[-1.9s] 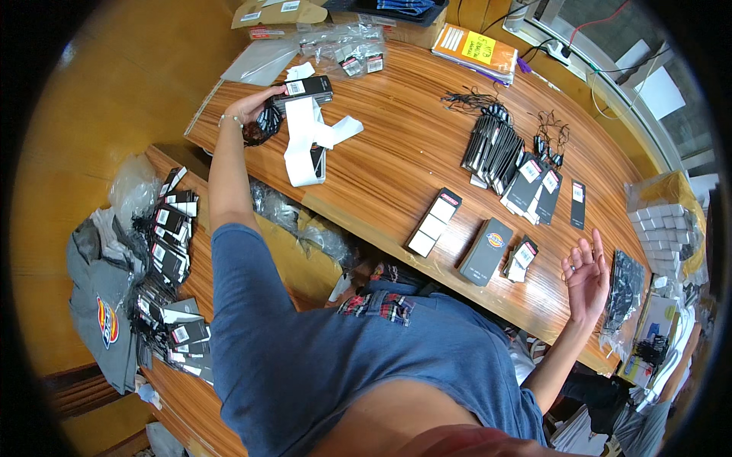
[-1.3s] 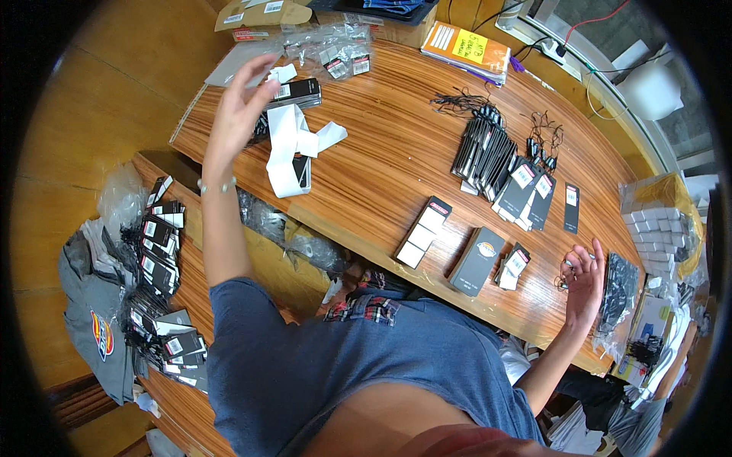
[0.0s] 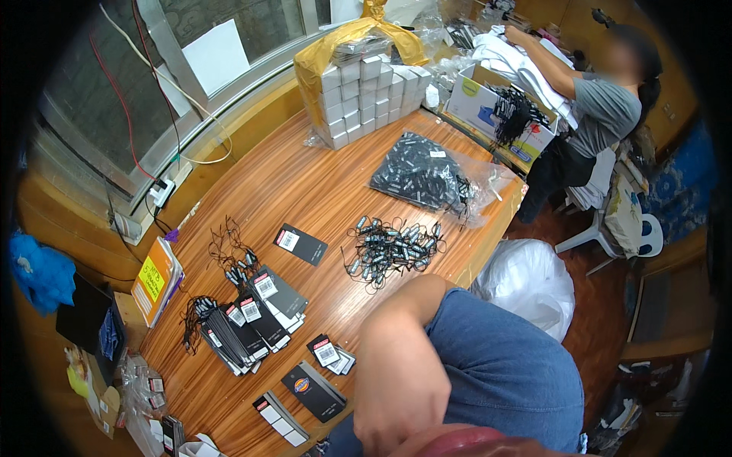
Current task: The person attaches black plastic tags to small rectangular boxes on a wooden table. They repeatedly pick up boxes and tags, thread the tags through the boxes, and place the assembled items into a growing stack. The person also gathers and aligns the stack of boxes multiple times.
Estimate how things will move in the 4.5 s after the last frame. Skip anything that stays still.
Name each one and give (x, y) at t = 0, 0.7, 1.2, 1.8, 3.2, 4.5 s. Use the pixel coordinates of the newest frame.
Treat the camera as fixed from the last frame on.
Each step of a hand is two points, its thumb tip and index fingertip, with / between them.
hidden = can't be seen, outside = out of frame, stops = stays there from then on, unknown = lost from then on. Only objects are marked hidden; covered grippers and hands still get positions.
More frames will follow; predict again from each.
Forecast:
bundle of black hang tags with cords: (172, 435) (172, 435) (172, 435) (172, 435) (159, 450) (147, 321)
left hand: (232, 439)/(227, 439) (231, 421)/(225, 423) (232, 448)/(225, 450) outside outside/(146, 453) (148, 350)/(141, 319)
right hand: (454, 444)/(424, 446) outside outside (444, 425)/(434, 434) outside/(186, 448) (138, 311)/(134, 299)

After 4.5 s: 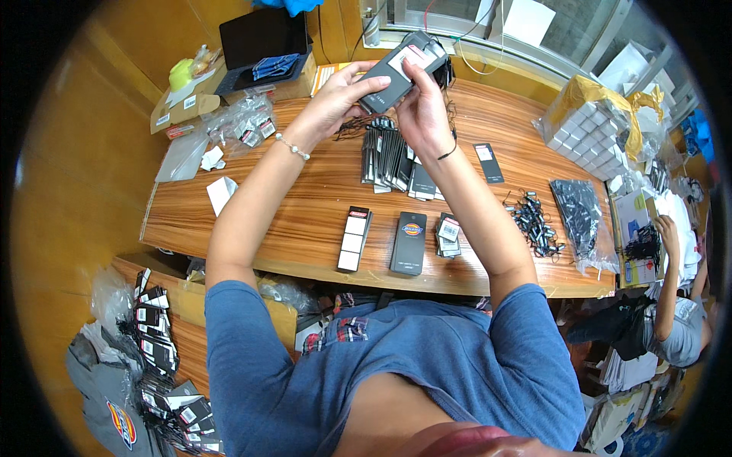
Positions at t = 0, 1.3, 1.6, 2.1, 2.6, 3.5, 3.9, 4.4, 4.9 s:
bundle of black hang tags with cords: (400, 72) (387, 59) (359, 48) (376, 62) (375, 78) (402, 68) (397, 75) (394, 91) (377, 105)
yellow rubber band: (414, 57) (402, 85) (374, 61) (376, 81) (372, 80) (391, 72) (388, 71) hidden hidden
left hand: (388, 80)/(383, 69) (414, 68)/(380, 8) (361, 34)/(367, 13) (384, 50)/(409, 3) (385, 43)/(415, 8) (375, 76)/(375, 64) (380, 76)/(373, 72) (370, 39)/(358, 39) (318, 51)/(312, 50)
right hand: (413, 61)/(405, 55) (441, 71)/(379, 81) (422, 97)/(375, 110) (423, 76)/(373, 72) (412, 82)/(346, 78) (417, 81)/(388, 80) (413, 80)/(386, 81) (415, 90)/(379, 99) (404, 104)/(371, 114)

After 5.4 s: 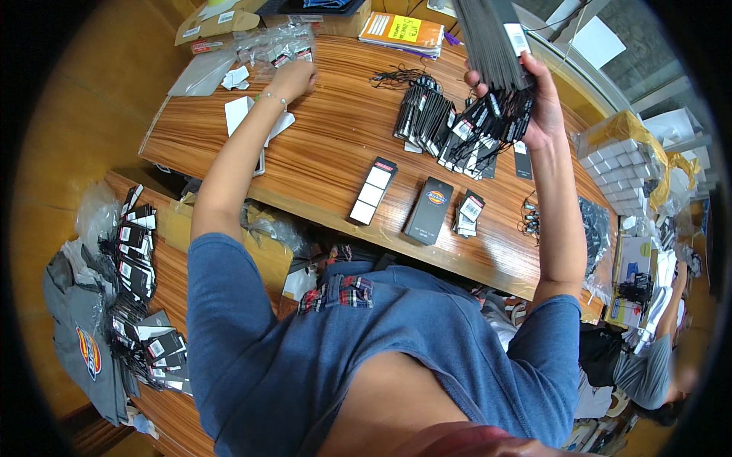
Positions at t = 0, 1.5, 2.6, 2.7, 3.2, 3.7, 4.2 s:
bundle of black hang tags with cords: (494, 48) (474, 194) (465, 159) (464, 165) (462, 132) (423, 46) (367, 11)
left hand: (307, 85)/(306, 85) (448, 157)/(505, 210) (472, 168)/(465, 168) (470, 174)/(466, 174) (473, 132)/(477, 144) (421, 34)/(434, 56) outside/(385, 12)
right hand: (528, 55)/(477, 52) (513, 189)/(458, 173) (496, 152)/(467, 144) (494, 157)/(466, 151) (492, 120)/(461, 119) (477, 22)/(466, 72) (388, 90)/(383, 98)

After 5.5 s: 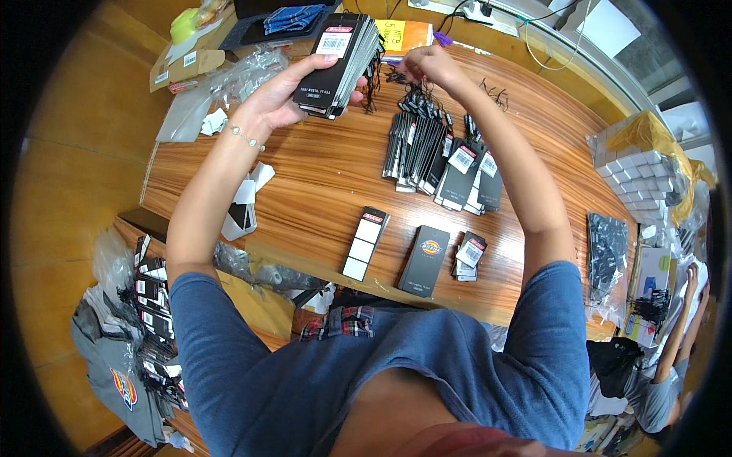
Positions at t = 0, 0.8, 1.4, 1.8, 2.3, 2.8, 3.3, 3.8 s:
bundle of black hang tags with cords: (340, 63) (351, 108) (351, 134) (354, 138) (370, 141) (370, 138) (372, 135) (375, 135)
left hand: (331, 55)/(357, 65) (344, 106)/(362, 115) (352, 144)/(363, 133) (357, 151)/(362, 128) (375, 147)/(357, 130) (374, 143)/(361, 132) (376, 142)/(354, 108) (377, 144)/(372, 109)
right hand: (405, 64)/(397, 76) (392, 36)/(381, 45) (382, 8)/(392, 32) unknown

